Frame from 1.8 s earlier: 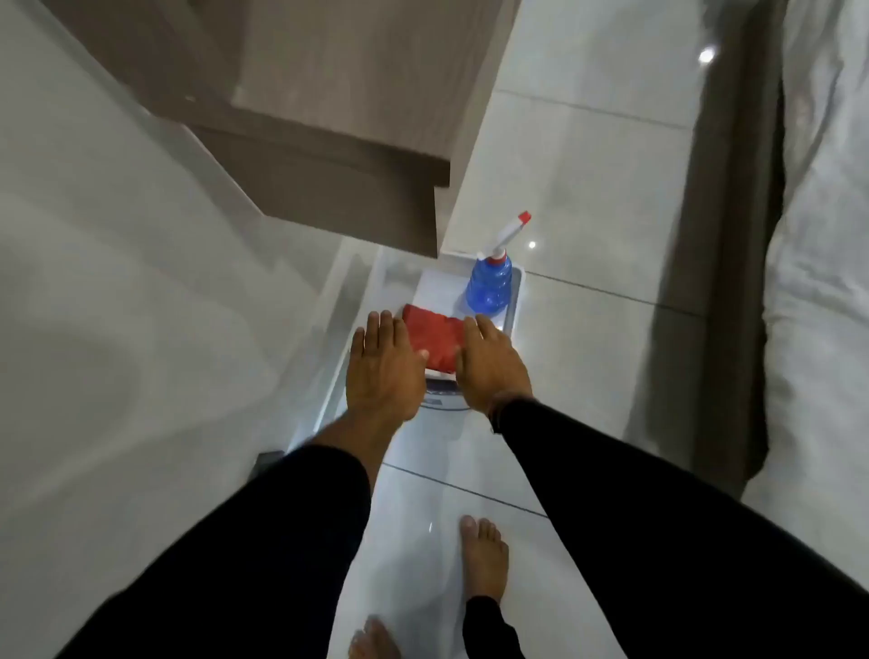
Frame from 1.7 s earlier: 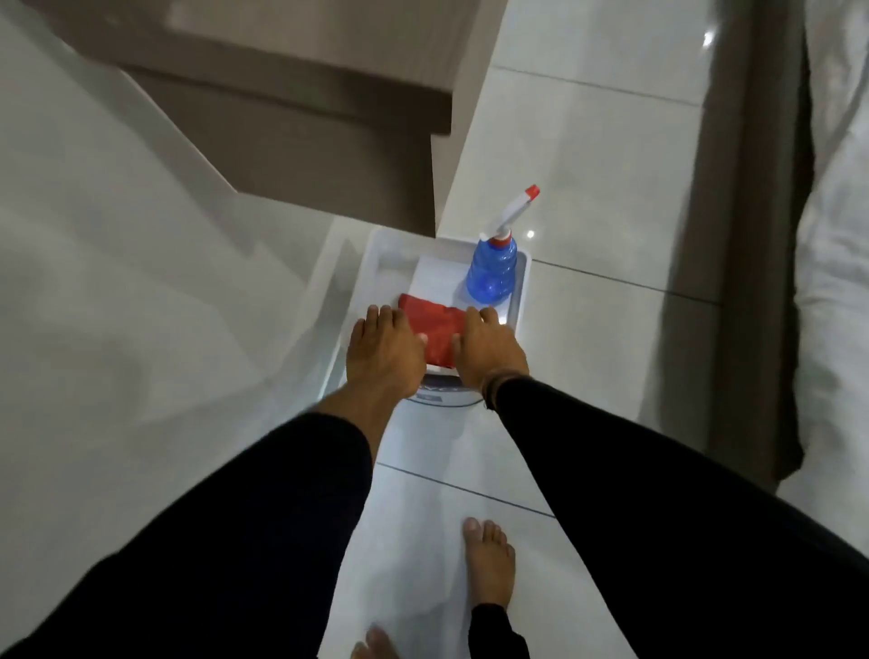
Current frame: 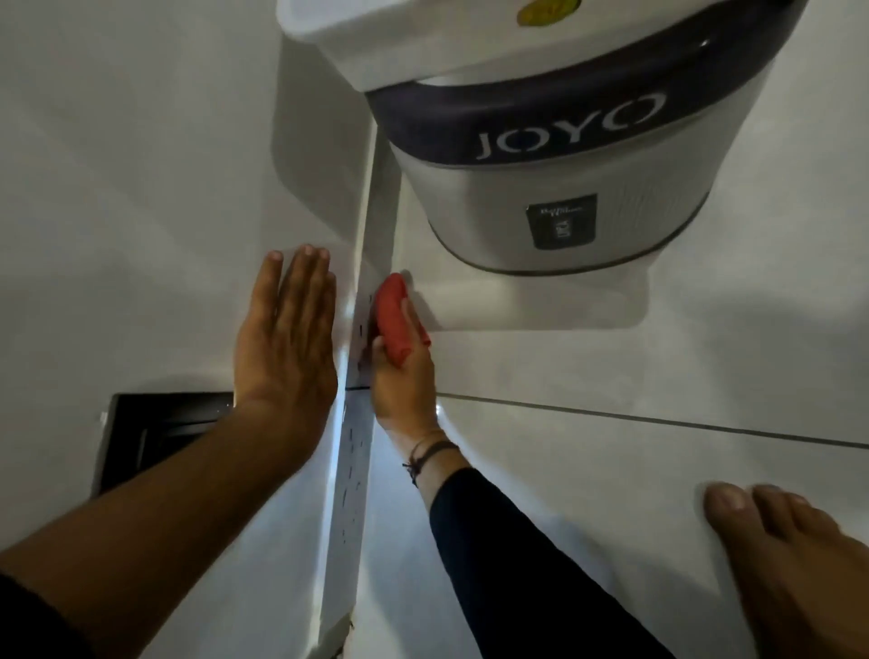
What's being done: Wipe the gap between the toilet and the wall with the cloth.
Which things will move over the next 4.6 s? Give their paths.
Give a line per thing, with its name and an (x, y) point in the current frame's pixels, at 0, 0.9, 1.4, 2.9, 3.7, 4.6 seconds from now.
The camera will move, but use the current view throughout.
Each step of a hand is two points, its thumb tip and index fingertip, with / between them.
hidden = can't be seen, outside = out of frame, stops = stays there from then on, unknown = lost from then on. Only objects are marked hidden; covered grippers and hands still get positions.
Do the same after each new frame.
red cloth: (395, 318) (377, 309) (363, 419) (358, 475) (349, 555) (359, 426)
right hand: (378, 330)/(391, 292) (348, 343)/(369, 299) (321, 448)/(365, 384) (325, 508)/(365, 443) (311, 602)/(357, 526) (324, 451)/(374, 398)

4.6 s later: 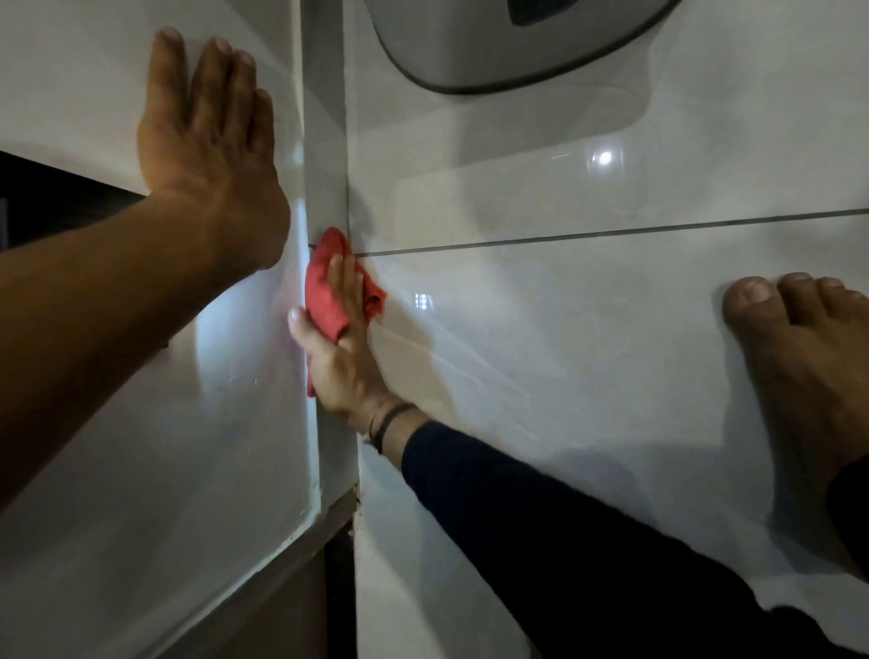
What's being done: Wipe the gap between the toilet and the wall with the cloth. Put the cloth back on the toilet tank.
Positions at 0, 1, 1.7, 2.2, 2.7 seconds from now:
red cloth: (331, 288) (330, 177) (330, 210) (365, 328) outside
right hand: (292, 308)/(344, 259) (269, 197)/(310, 176) (288, 241)/(333, 201) (350, 335)/(353, 304) outside

